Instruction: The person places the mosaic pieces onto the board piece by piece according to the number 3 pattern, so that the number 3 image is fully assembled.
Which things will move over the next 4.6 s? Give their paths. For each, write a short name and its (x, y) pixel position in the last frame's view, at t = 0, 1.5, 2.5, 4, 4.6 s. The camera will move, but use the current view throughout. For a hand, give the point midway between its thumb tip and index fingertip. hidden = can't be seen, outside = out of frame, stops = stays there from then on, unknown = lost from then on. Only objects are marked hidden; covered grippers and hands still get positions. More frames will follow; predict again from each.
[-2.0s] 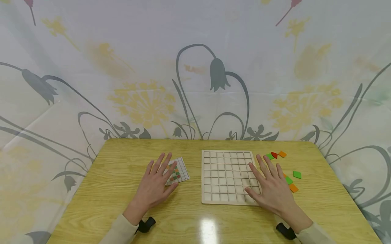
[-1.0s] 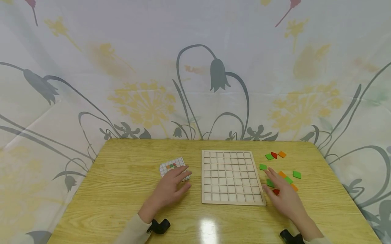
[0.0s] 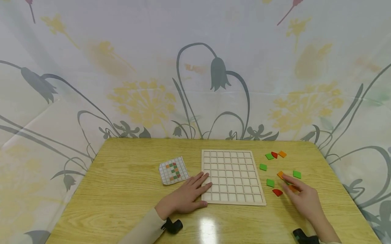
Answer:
red quarter-circle mosaic tile: (277, 192) (277, 192) (276, 189) (245, 161) (236, 158)
right hand: (282, 179) (275, 192) (272, 188) (243, 161) (234, 159)

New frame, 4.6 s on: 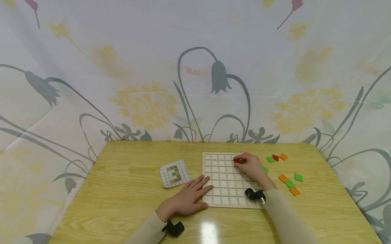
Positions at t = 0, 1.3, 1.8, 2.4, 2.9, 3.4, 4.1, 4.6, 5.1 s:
right hand: (235, 161) (237, 162) (237, 162) (237, 162) (243, 158) (257, 160) (263, 170) stops

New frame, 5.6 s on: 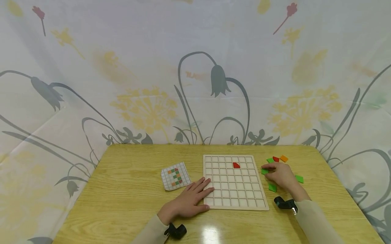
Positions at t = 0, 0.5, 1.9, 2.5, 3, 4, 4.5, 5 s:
green square mosaic tile: (265, 171) (263, 170) (238, 165) (230, 165) stops
right hand: (264, 171) (262, 170) (238, 164) (230, 164) (230, 164) (231, 164) (231, 163) (236, 160)

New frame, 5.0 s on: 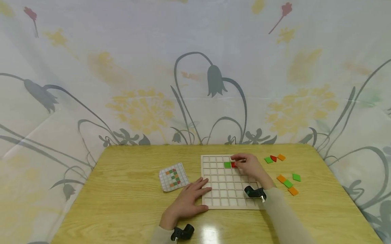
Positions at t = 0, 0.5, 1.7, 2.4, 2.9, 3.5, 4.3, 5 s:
orange square mosaic tile: (282, 157) (282, 157) (282, 157) (281, 158) (282, 158) (283, 157) (275, 156) (256, 159)
right hand: (234, 160) (251, 156) (281, 155) (281, 157) (281, 156) (281, 155) (273, 155) (254, 158)

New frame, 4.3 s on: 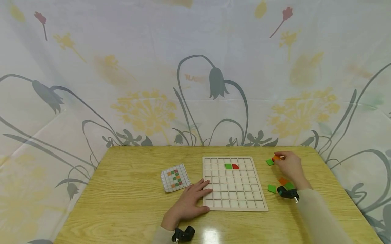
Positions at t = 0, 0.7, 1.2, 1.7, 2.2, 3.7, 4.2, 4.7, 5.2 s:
orange square mosaic tile: (277, 158) (257, 161) (245, 163) (235, 166) (228, 166) (221, 167) stops
right hand: (275, 157) (255, 159) (243, 162) (234, 164) (227, 165) (221, 166) (221, 166) (221, 165) (227, 162)

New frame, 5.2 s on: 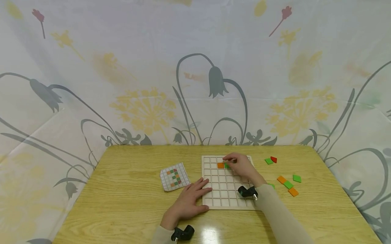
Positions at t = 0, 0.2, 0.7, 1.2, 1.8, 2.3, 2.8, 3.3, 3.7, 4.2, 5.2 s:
green square mosaic tile: (271, 186) (271, 186) (271, 186) (271, 186) (271, 186) (271, 186) (270, 187) (270, 187) (269, 185) (264, 181) (245, 175)
right hand: (226, 161) (231, 159) (243, 161) (255, 168) (265, 179) (268, 184) (267, 186) (267, 186) (266, 183) (261, 180) (243, 174)

